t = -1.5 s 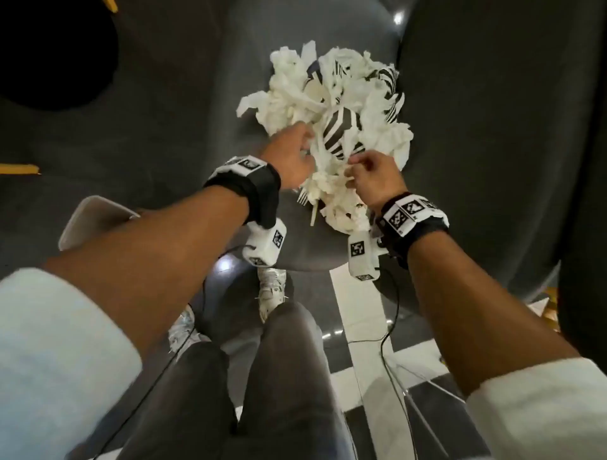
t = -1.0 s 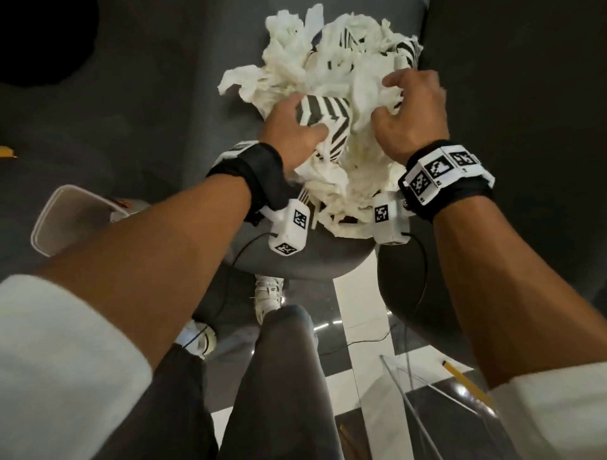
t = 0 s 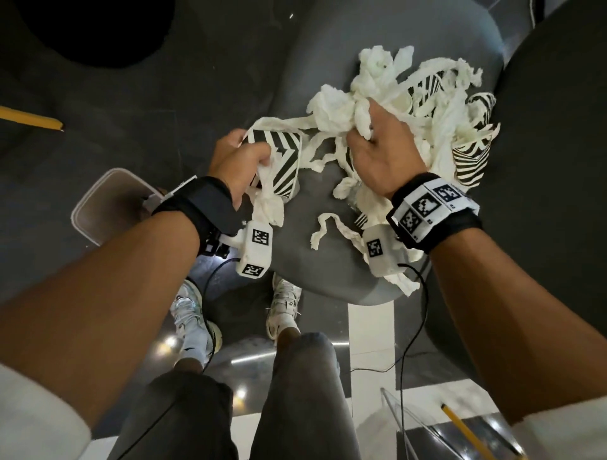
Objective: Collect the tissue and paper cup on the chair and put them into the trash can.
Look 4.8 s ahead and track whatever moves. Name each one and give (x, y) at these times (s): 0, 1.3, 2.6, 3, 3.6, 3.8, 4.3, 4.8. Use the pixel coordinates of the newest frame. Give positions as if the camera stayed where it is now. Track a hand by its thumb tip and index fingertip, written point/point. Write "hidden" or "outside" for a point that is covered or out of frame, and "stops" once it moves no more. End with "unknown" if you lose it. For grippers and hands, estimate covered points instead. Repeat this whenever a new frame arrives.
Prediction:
bunch of white tissue strips: (358, 100) (3, 187) (148, 214) (168, 210) (160, 208) (153, 198) (104, 208) (119, 219)
left hand: (268, 161)/(270, 148) (43, 226)/(43, 217) (142, 221)/(146, 213) (147, 201)/(147, 192) (124, 215)/(129, 202) (127, 214)/(133, 201) (93, 237)/(83, 225) (81, 239)/(80, 227)
right hand: (355, 132)/(346, 126) (7, 188)/outside (211, 224)/(215, 213) (205, 234)/(206, 200) (188, 204)/(189, 192) (172, 198)/(156, 171) (107, 214)/(105, 207) (132, 229)/(129, 214)

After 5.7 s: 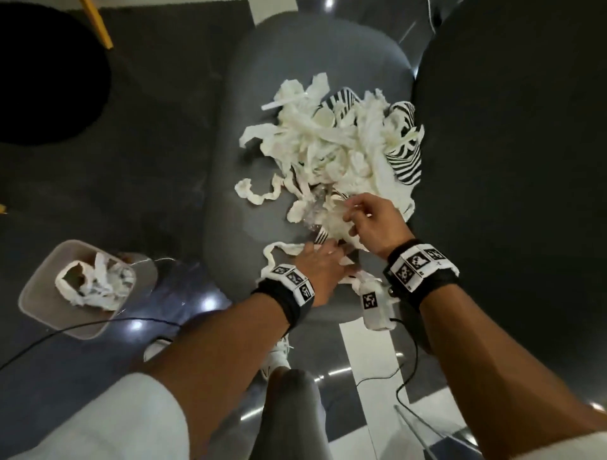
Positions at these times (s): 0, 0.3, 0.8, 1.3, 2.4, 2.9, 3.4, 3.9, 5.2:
white tissue wad with plastic fork: (299, 156) (299, 156) (274, 185) (268, 166) (297, 178) (253, 154) (180, 221) (127, 220) (13, 297)
left hand: (327, 283)/(357, 266) (301, 265)/(308, 267) (268, 207)/(266, 216) (273, 162)/(271, 163) (314, 139)/(306, 145) (274, 119)/(282, 153) (189, 226)/(206, 214) (111, 250)/(126, 235) (7, 313)/outside
right hand: (353, 214)/(341, 209) (336, 241)/(345, 201) (309, 227)/(305, 210) (269, 195)/(264, 163) (305, 167)/(301, 157) (263, 152)/(270, 147) (192, 240)/(177, 190) (227, 217)/(226, 209) (38, 300)/(14, 305)

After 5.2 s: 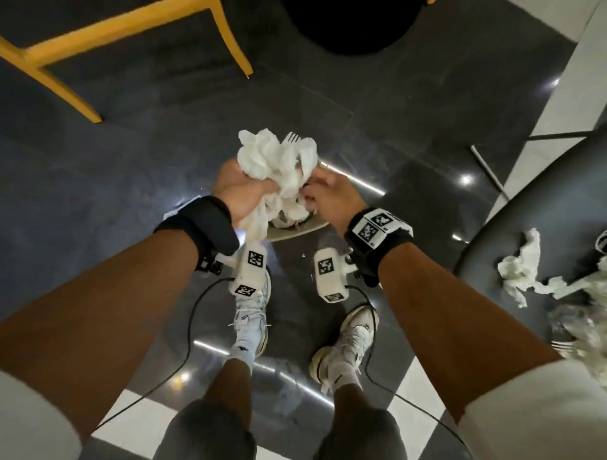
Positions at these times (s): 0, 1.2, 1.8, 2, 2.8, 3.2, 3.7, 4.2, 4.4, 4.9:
white tissue wad with plastic fork: (275, 171) (289, 198) stops
black-and-white striped paper cup: hidden hidden outside outside (309, 194) (292, 178) stops
small white tissue scrap: (520, 267) (590, 293) (580, 247) (553, 227) (277, 170) hidden hidden hidden hidden hidden
crumpled white tissue wad: hidden hidden outside outside outside outside outside outside outside (586, 258)
left hand: (280, 187)/(277, 166) (538, 301)/(596, 274) (558, 234)/(565, 240) (535, 219)/(542, 222) (281, 183)/(285, 175) (297, 186)/(301, 173) (525, 267)/(544, 250) outside outside (595, 278)/(593, 280)
right hand: (299, 193)/(288, 184) outside outside outside (307, 187)/(322, 185) (338, 223)/(336, 231) (556, 291)/(544, 284) outside outside outside

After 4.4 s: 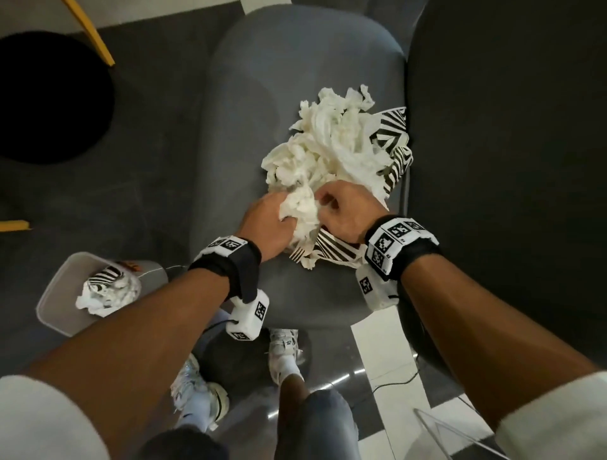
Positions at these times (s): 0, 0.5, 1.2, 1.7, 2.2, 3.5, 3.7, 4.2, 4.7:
crumpled white tissue wad: (301, 211) (218, 197) (184, 196) (142, 216) (135, 235) (31, 289) (48, 285) (111, 283) (94, 298)
black-and-white striped paper cup: (337, 248) (287, 245) (273, 238) (262, 232) (224, 226) (31, 321) (48, 324) hidden hidden
crumpled clear plastic: (287, 227) (287, 227) (287, 227) (287, 227) (287, 227) (45, 259) (53, 269) (117, 284) (117, 284)
left hand: (291, 218)/(297, 201) (209, 213)/(217, 212) (185, 214)/(190, 205) (125, 228)/(139, 232) (134, 259)/(138, 249) (7, 315)/(31, 300) (40, 321)/(34, 309) (97, 308)/(69, 294) (194, 272)/(182, 241)
right hand: (322, 209)/(318, 200) (289, 242)/(296, 223) (229, 231)/(217, 199) (234, 198)/(255, 197) (220, 249)/(199, 202) (35, 279)/(45, 265) (40, 292)/(55, 274) (115, 295)/(117, 302) (200, 235)/(186, 237)

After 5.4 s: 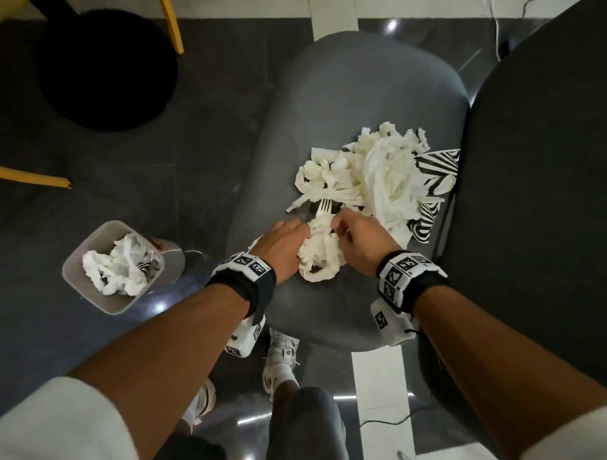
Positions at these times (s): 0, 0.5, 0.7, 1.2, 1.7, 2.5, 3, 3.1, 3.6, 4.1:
looped white tissue with plastic fork: (321, 247) (246, 247) (212, 249) (154, 241) (147, 243) hidden hidden hidden hidden hidden
large tangle of white tissue: (375, 178) (376, 175) (378, 172) (306, 204) (356, 197) (83, 239) (50, 276) (59, 271) (113, 260) (131, 253)
left hand: (291, 259)/(305, 240) (217, 264)/(227, 255) (183, 269)/(193, 256) (129, 264)/(132, 252) (123, 267)/(130, 251) (111, 279)/(115, 261) (41, 292)/(40, 277) (41, 290)/(42, 277) (112, 275)/(111, 271) (135, 264)/(135, 260)
right hand: (345, 235)/(334, 230) (324, 212)/(313, 183) (319, 213)/(303, 173) (261, 168)/(259, 151) (354, 146)/(359, 130) (13, 220)/(23, 232) (19, 269)/(24, 265) (43, 272)/(54, 262) (104, 264)/(127, 256) (133, 265)/(142, 260)

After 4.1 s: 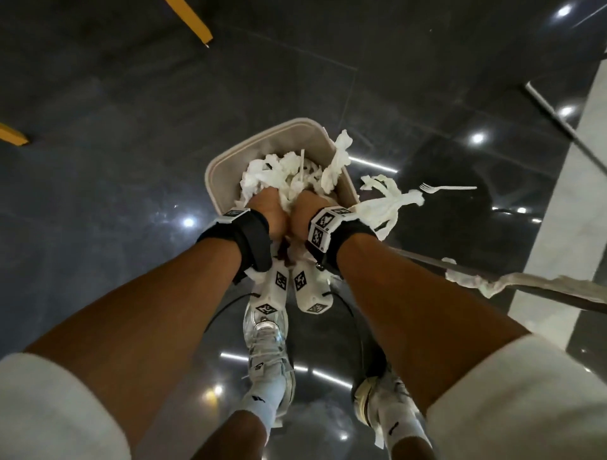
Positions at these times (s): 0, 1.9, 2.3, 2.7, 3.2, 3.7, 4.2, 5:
large tangle of white tissue: (287, 180) (300, 199) stops
torn white tissue strips: (387, 201) (378, 175) (412, 155) (410, 165) (385, 159) (367, 180) (358, 240) (372, 230)
left hand: (293, 201)/(285, 192) (251, 141)/(268, 120) (255, 139)/(272, 117) (254, 140)/(274, 121) (254, 139)/(273, 121) (255, 139)/(275, 121) (245, 156)/(261, 134) (249, 178)/(260, 144)
right hand: (295, 203)/(300, 197) (340, 175)/(341, 168) (429, 185)/(431, 170) (398, 195)/(414, 189) (368, 177)/(384, 166) (360, 188)/(364, 173) (345, 246)/(354, 238) (364, 233)/(367, 231)

